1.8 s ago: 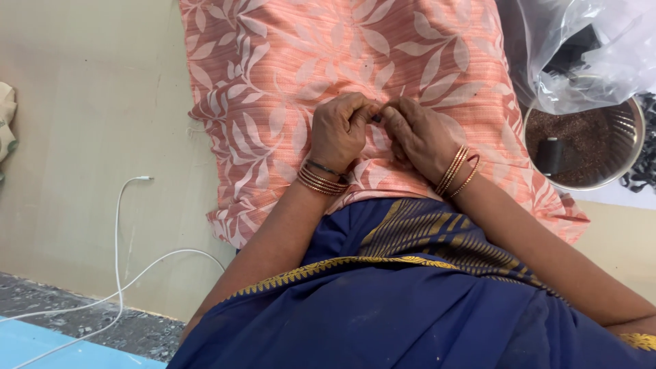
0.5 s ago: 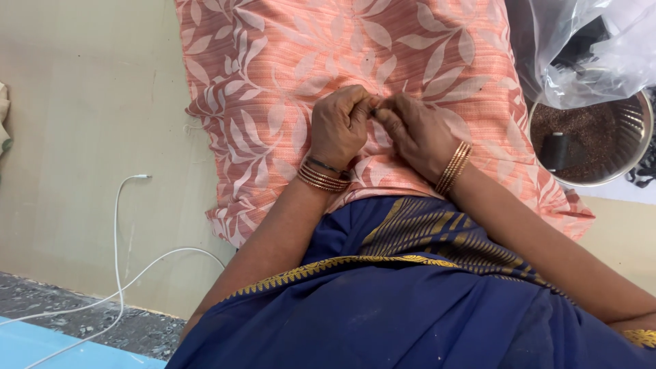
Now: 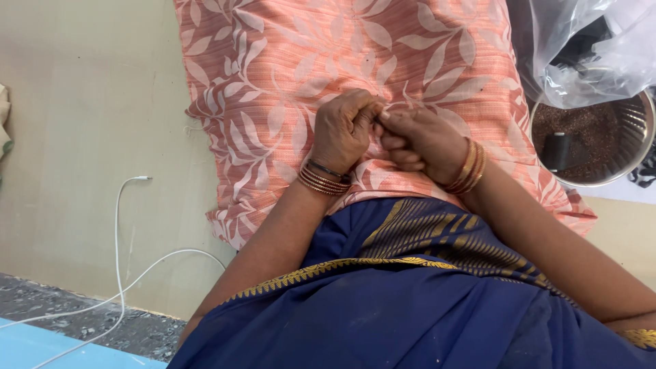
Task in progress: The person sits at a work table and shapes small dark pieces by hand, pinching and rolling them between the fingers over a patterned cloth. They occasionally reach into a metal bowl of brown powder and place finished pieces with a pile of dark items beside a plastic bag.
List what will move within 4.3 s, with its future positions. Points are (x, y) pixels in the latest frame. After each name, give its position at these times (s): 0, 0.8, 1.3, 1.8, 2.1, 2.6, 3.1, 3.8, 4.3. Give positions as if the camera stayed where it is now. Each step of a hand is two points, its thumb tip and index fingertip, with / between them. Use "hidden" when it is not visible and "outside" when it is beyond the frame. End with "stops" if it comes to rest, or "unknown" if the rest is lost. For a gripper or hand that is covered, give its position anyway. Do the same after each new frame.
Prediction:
small black plastic wrapper: (377, 117) (378, 110) (377, 118) (604, 130) outside hidden hidden hidden hidden
left hand: (379, 102)/(378, 103) (378, 96)/(372, 103) (383, 110)/(372, 118) (360, 91)/(360, 83) (359, 96)/(360, 88) (360, 97)/(359, 90) (363, 98)/(365, 97) (366, 103)/(368, 106) (365, 104)/(368, 107)
right hand: (378, 118)/(379, 131) (379, 116)/(382, 107) (389, 124)/(386, 141) outside/(651, 83) outside outside (615, 126)/(617, 128) (576, 75)/(582, 73) (528, 73)/(537, 54)

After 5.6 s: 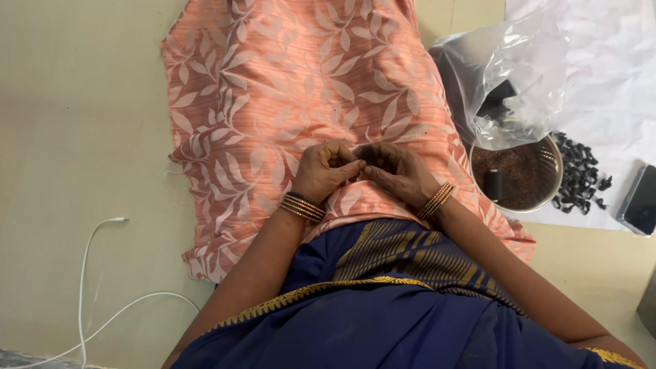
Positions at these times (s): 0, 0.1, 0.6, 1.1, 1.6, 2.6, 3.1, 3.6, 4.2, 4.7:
small black plastic wrapper: (367, 155) (368, 157) (365, 161) (362, 161) (361, 163) (353, 161) (359, 162) (369, 161) (348, 153) (365, 154)
left hand: (360, 163)/(357, 162) (361, 166)/(355, 167) (361, 166)/(357, 167) (356, 164)/(349, 161) (355, 161)/(350, 148) (355, 157)/(351, 153) (358, 159)/(354, 155) (364, 162)/(359, 158) (342, 150)/(340, 146) (360, 157)/(360, 152)
right hand: (365, 170)/(357, 153) (363, 173)/(359, 159) (370, 166)/(366, 155) (374, 153)/(370, 146) (367, 159)/(360, 151) (361, 162)/(360, 159) (365, 165)/(365, 163) (370, 166)/(371, 158) (374, 165)/(380, 162) (370, 162)/(371, 158)

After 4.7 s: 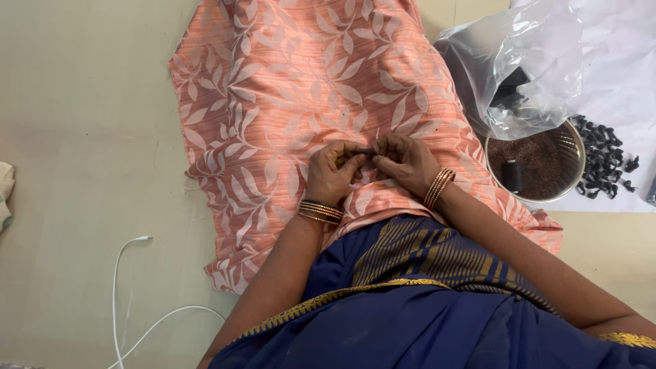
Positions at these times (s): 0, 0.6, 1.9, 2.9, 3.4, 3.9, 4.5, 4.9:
small black plastic wrapper: (369, 154) (366, 153) (366, 156) (358, 165) (357, 165) (352, 172) stops
left hand: (365, 157)/(364, 152) (362, 155)/(361, 154) (361, 162)/(365, 154) (352, 163)/(362, 162) (351, 168)/(360, 156) stops
right hand: (376, 161)/(376, 157) (374, 151)/(370, 152) (369, 157)/(371, 154) (534, 156)/(540, 150) (403, 148)/(404, 143) (360, 167)/(356, 163) (362, 167)/(353, 161) (366, 167)/(346, 157)

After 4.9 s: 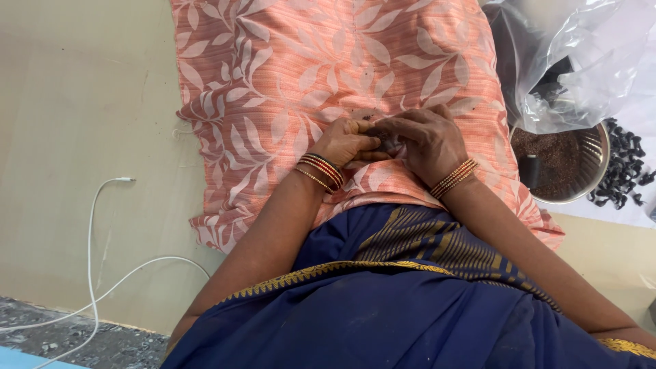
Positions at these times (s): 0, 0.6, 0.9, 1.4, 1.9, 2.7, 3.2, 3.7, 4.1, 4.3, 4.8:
small black plastic wrapper: (383, 138) (388, 131) (387, 139) (382, 137) (384, 137) (388, 125) (386, 134) (388, 134) (386, 129) (388, 128) (394, 123)
left hand: (379, 141)/(392, 129) (376, 140)/(390, 128) (378, 141)/(381, 131) (376, 135)/(378, 131) (380, 141)/(383, 136) (394, 146)/(393, 121) (381, 132)/(384, 122) (384, 139)/(383, 129) (384, 136)/(390, 119) (386, 135)/(392, 120) (386, 124)/(385, 117)
right hand: (401, 138)/(382, 123) (408, 143)/(395, 108) (400, 139)/(392, 124) (401, 135)/(401, 128) (395, 140)/(394, 129) (403, 122)/(408, 112) (397, 134)/(395, 127) (396, 133)/(397, 122) (395, 129)/(412, 100) (397, 130)/(421, 96) (404, 120)/(421, 99)

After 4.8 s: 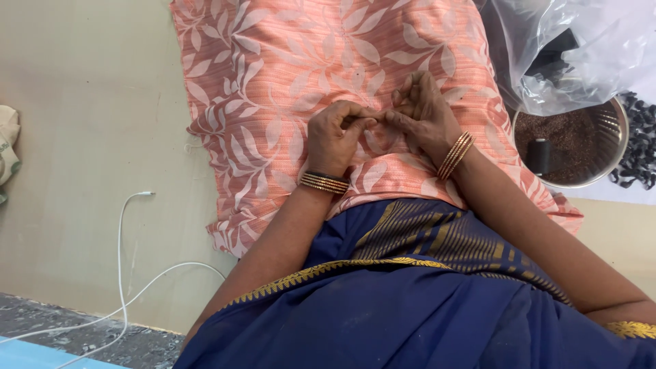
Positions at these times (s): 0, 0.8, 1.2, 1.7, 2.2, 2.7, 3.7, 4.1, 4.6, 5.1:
small black plastic wrapper: (379, 118) (375, 124) (366, 122) (365, 126) (363, 124) (359, 122) (360, 117) stops
left hand: (372, 119)/(369, 113) (375, 122)/(371, 118) (361, 116)/(363, 118) (367, 117)/(365, 117) (366, 114)/(366, 114) (359, 112)/(361, 116) (364, 108)/(363, 113) (367, 116)/(365, 118) (359, 109)/(359, 113) (366, 109)/(366, 114)
right hand: (389, 114)/(404, 91) (379, 127)/(374, 127) (369, 135)/(372, 119) (376, 125)/(375, 139) (361, 129)/(365, 134) (365, 133)/(370, 127) (366, 117)/(365, 138) (375, 115)/(375, 132) (367, 139)/(365, 114) (373, 115)/(372, 132)

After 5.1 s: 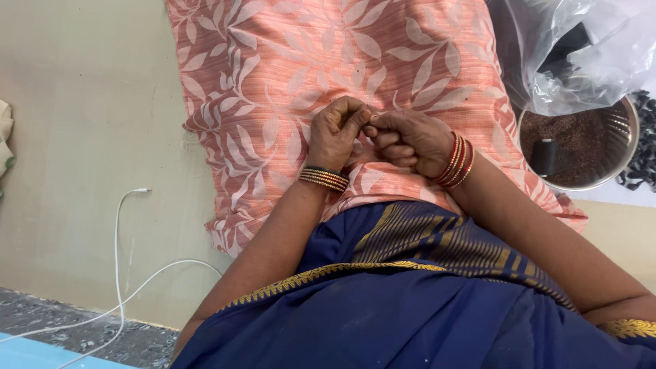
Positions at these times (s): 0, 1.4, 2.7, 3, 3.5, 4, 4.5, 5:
small black plastic wrapper: (368, 121) (372, 124) outside hidden hidden hidden hidden hidden
small black plastic wrapper: hidden hidden hidden hidden hidden hidden (573, 64) (465, 135)
left hand: (370, 110)/(370, 115) (372, 112)/(365, 120) (373, 115)/(373, 126) (375, 115)/(375, 127) (371, 120)/(374, 130) (373, 120)/(375, 132) (378, 122)/(378, 134) (387, 126)/(394, 129)
right hand: (377, 116)/(376, 133) (378, 133)/(380, 118) outside outside (540, 67)/(546, 51) (529, 73)/(535, 53) (562, 63)/(567, 59) (492, 120)/(486, 128)

